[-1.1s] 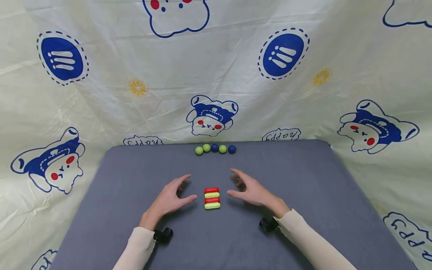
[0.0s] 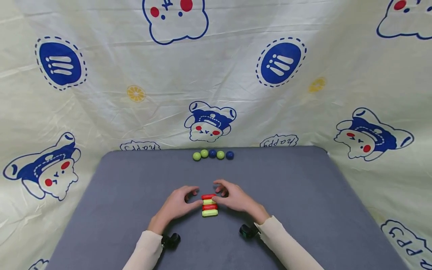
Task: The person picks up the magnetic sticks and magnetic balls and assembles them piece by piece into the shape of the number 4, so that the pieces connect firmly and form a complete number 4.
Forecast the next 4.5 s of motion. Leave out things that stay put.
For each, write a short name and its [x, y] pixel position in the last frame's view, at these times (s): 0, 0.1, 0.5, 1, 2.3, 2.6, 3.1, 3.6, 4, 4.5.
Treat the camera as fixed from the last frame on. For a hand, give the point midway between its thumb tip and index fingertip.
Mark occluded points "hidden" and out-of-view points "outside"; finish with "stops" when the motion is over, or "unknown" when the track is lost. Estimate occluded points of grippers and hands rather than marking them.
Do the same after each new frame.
red magnetic stick: [209, 197] [209, 197] [209, 197] [208, 196] [209, 192] [209, 186] [209, 178] stops
left hand: [209, 194] [210, 194] [213, 194] [212, 193] [213, 190] [213, 184] [214, 177] stops
right hand: [220, 190] [218, 190] [218, 191] [218, 193] [220, 191] [220, 185] [221, 176] stops

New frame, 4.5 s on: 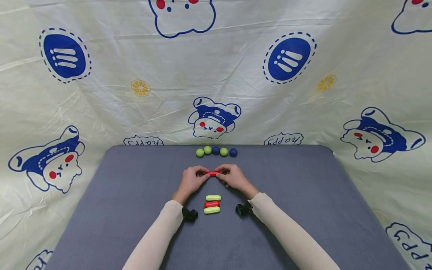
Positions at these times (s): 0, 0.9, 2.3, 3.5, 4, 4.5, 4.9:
green magnetic ball: [200, 153] [200, 153] [200, 153] [200, 153] [199, 154] [201, 157] [202, 163]
left hand: [217, 172] [217, 172] [205, 156] [209, 152] [208, 153] [210, 156] [210, 161]

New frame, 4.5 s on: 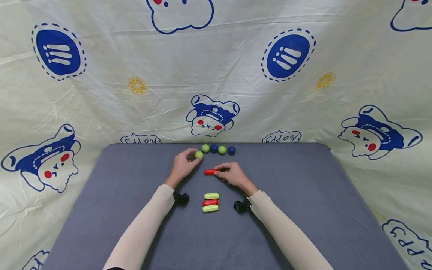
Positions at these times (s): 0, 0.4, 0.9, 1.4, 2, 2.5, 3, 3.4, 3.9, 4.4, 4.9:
green magnetic ball: [199, 155] [200, 161] [198, 166] [199, 170] stops
left hand: [208, 154] [209, 160] [207, 165] [207, 169] stops
right hand: [222, 171] [222, 171] [222, 171] [222, 171] [222, 170] [222, 170] [226, 164] [235, 147] [239, 147] stops

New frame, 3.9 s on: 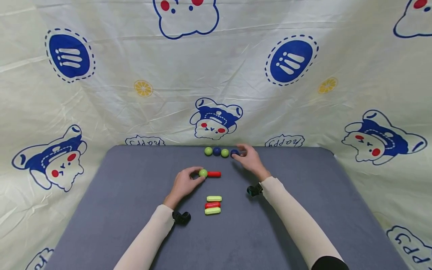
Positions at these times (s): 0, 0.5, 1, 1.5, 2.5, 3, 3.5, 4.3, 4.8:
blue magnetic ball: [234, 154] [234, 153] [234, 154] [236, 155] [229, 165] [225, 171] [225, 172] stops
right hand: [242, 149] [242, 151] [241, 152] [244, 153] [237, 164] [234, 169] stops

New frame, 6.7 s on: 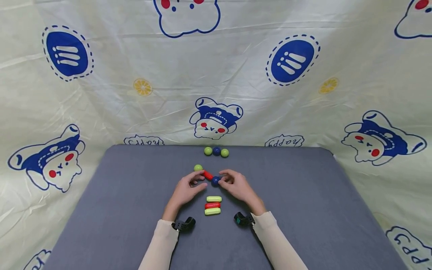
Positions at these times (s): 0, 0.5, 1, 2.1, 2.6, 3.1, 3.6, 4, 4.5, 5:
blue magnetic ball: [216, 181] [209, 182] [205, 183] stops
yellow-green magnetic stick: [214, 199] [214, 199] [214, 199] [211, 200] [213, 193] [217, 189] [217, 182] [217, 182] [215, 184] [215, 184]
right hand: [227, 177] [221, 178] [221, 179] [219, 199] [220, 192] [222, 188] [224, 180] [224, 182] stops

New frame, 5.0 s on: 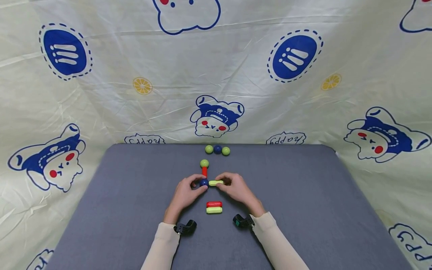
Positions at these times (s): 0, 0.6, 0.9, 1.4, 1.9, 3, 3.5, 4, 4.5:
right hand: [223, 182] [224, 183] [224, 183] [226, 182] [229, 177] [233, 151] stops

